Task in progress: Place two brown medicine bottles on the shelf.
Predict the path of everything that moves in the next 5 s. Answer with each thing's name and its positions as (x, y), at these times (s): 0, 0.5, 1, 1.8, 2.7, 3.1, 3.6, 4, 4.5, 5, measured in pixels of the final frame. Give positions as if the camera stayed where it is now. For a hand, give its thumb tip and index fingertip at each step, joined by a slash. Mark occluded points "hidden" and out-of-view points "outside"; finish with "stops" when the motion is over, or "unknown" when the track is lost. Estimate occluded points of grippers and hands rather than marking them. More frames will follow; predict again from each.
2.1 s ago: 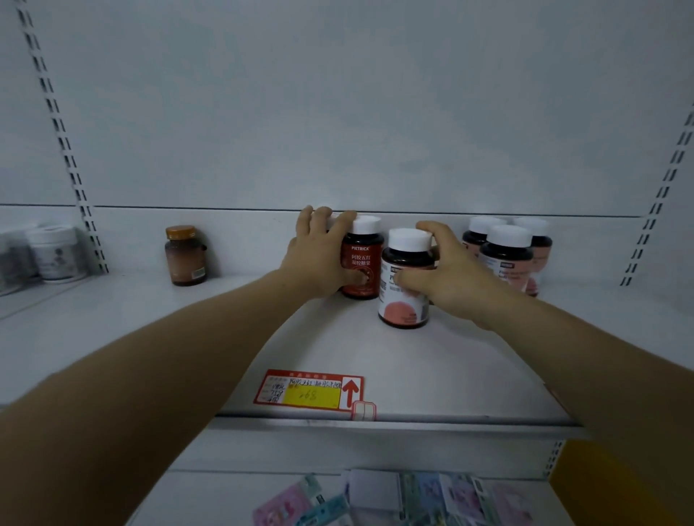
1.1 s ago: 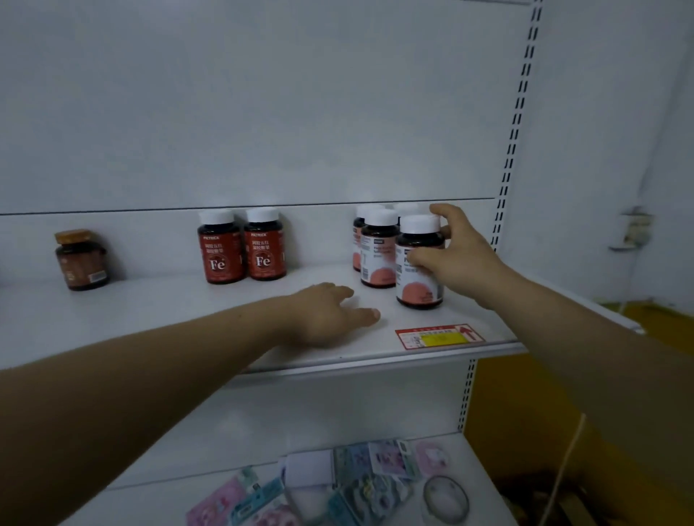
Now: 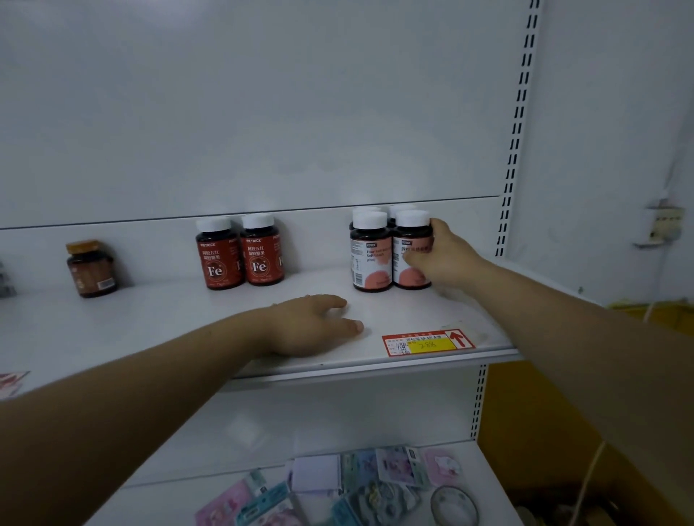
brown bottle with pink label: (412, 249) (374, 232) hidden hidden hidden hidden hidden hidden hidden hidden
left hand: (364, 322)/(348, 298) (80, 317)/(92, 275) unknown
right hand: (403, 253)/(420, 225) (120, 217)/(162, 181) unknown

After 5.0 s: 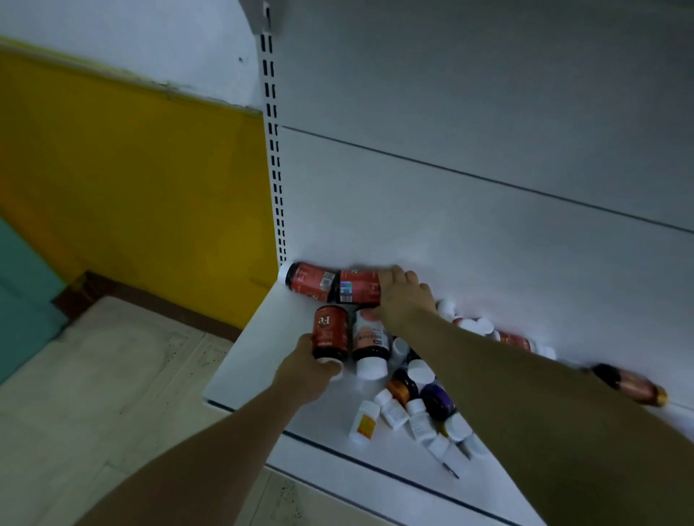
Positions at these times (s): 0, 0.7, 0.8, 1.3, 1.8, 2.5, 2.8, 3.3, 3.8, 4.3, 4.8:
brown bottle with red Fe label: (331, 336) (304, 325) (295, 325) (410, 414) hidden hidden hidden hidden hidden hidden hidden
brown bottle with red Fe label: (364, 286) (382, 285) (394, 294) outside hidden hidden hidden hidden hidden hidden hidden
left hand: (336, 362)/(317, 337) (270, 308)/(274, 279) (255, 288)/(254, 263) (426, 284)/(467, 352) unknown
right hand: (363, 309)/(380, 270) (394, 288)/(413, 257) (414, 286)/(445, 253) outside/(604, 427) unknown

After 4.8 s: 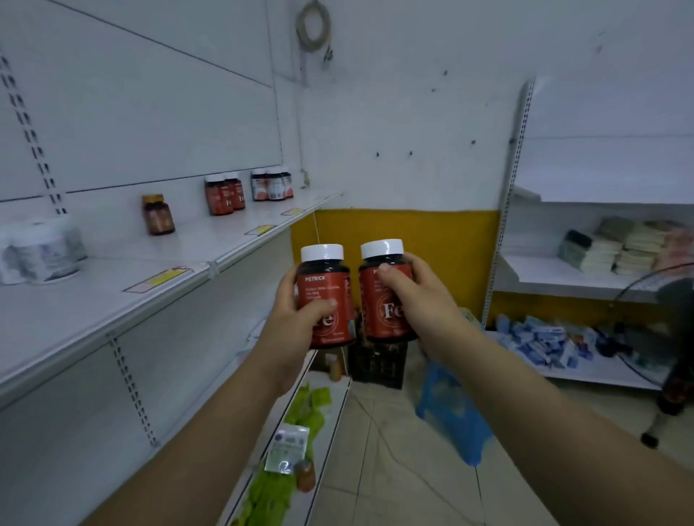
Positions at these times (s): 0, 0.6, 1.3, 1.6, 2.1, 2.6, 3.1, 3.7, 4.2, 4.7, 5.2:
brown bottle with red Fe label: (325, 297) (315, 190) (276, 181) (263, 190) (249, 189) (263, 189) hidden hidden hidden hidden hidden
brown bottle with red Fe label: (387, 292) (345, 185) (297, 173) (279, 182) (271, 181) (275, 192) hidden hidden hidden hidden hidden
left hand: (333, 301)/(316, 259) (323, 189)/(306, 168) (273, 189)/(248, 171) (262, 200)/(243, 183) (246, 199)/(219, 189) (254, 201)/(223, 188) (275, 343)/(210, 350) unknown
right hand: (376, 264)/(385, 253) (336, 177)/(339, 172) (273, 173)/(270, 167) (258, 186)/(254, 177) (248, 187)/(238, 177) (231, 172)/(204, 162) (197, 292)/(75, 283) unknown

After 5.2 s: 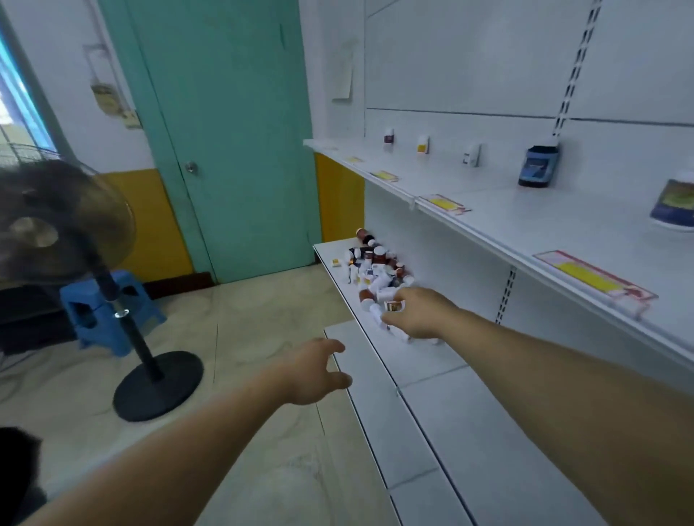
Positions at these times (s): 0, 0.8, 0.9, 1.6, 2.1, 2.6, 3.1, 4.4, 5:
brown bottle with pink label: hidden (358, 253) (358, 253) (358, 253) (361, 249) (349, 225) (332, 205) (294, 212) (367, 329)
white bottle with red label: hidden hidden hidden hidden (381, 251) (376, 239) (341, 211) (240, 206) (237, 341)
left hand: (352, 375)/(342, 341) (315, 246)/(319, 239) (317, 241)/(320, 236) (345, 242)/(354, 237) (355, 253)/(360, 244) (346, 225)/(350, 216) (336, 193)/(340, 196) (303, 188)/(298, 206) (350, 304)/(404, 332)
right hand: (377, 313)/(391, 305) (341, 236)/(349, 239) (343, 235)/(353, 240) (362, 249)/(381, 243) (371, 260)/(382, 247) (377, 238)/(388, 232) (334, 212)/(341, 218) (249, 210)/(237, 197) (236, 298)/(255, 374)

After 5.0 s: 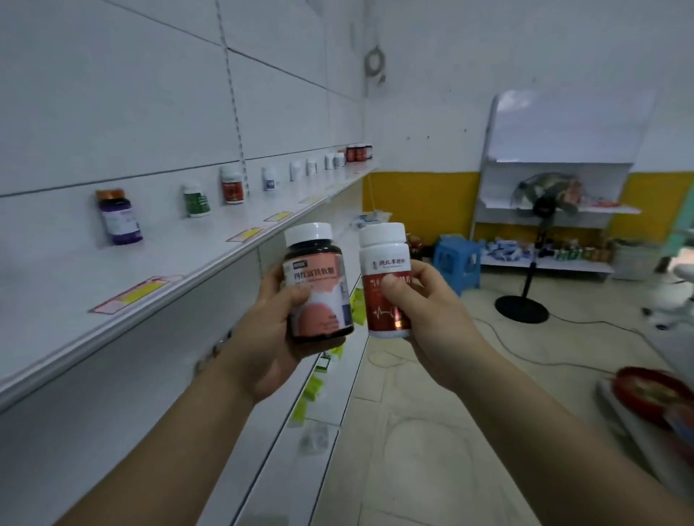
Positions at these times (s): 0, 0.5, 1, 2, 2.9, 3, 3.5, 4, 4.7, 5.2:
brown bottle with pink label: (317, 284) (420, 210) (403, 188) (420, 160) (394, 150) (395, 148) (385, 145) (382, 149) (381, 148) (389, 143)
white bottle with red label: (387, 281) (461, 204) (427, 186) (434, 161) (402, 150) (402, 149) (393, 145) (385, 147) (386, 147) (393, 140)
left hand: (312, 290)/(315, 259) (429, 218)/(424, 209) (408, 193)/(395, 174) (420, 164)/(415, 151) (395, 153)/(389, 144) (395, 152)/(389, 143) (386, 148)/(378, 141) (382, 153)/(373, 145) (379, 153)/(370, 144) (385, 151)/(380, 146)
right hand: (381, 282)/(383, 262) (468, 189)/(463, 189) (426, 177)/(429, 164) (434, 154)/(435, 148) (402, 146)/(400, 143) (402, 146)/(400, 142) (391, 143)/(391, 140) (381, 147)/(381, 143) (381, 148)/(379, 143) (383, 141)/(380, 138)

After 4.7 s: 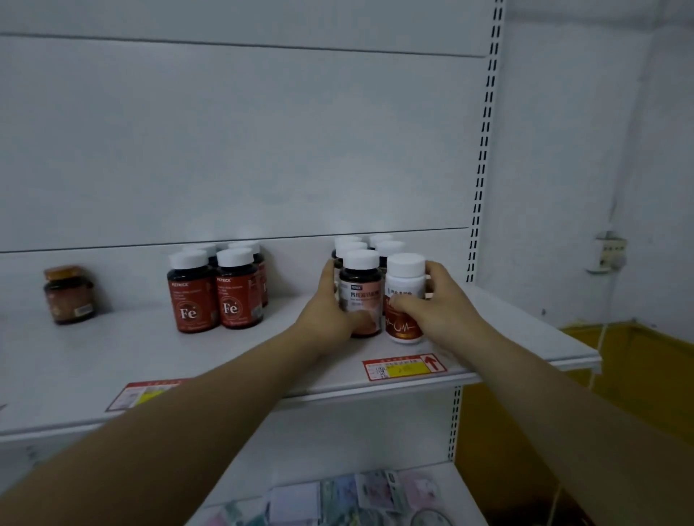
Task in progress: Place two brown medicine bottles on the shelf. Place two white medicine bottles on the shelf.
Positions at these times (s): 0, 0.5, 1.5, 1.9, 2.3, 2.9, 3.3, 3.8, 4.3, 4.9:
brown bottle with pink label: (361, 294) (329, 291) hidden hidden hidden hidden hidden hidden hidden hidden
white bottle with red label: (404, 298) (100, 299) outside outside outside outside outside outside outside hidden
left hand: (376, 317)/(341, 257) (171, 348)/(172, 300) outside outside outside outside outside outside outside unknown
right hand: (390, 294)/(406, 261) (117, 284)/(141, 250) outside outside outside outside outside outside outside unknown

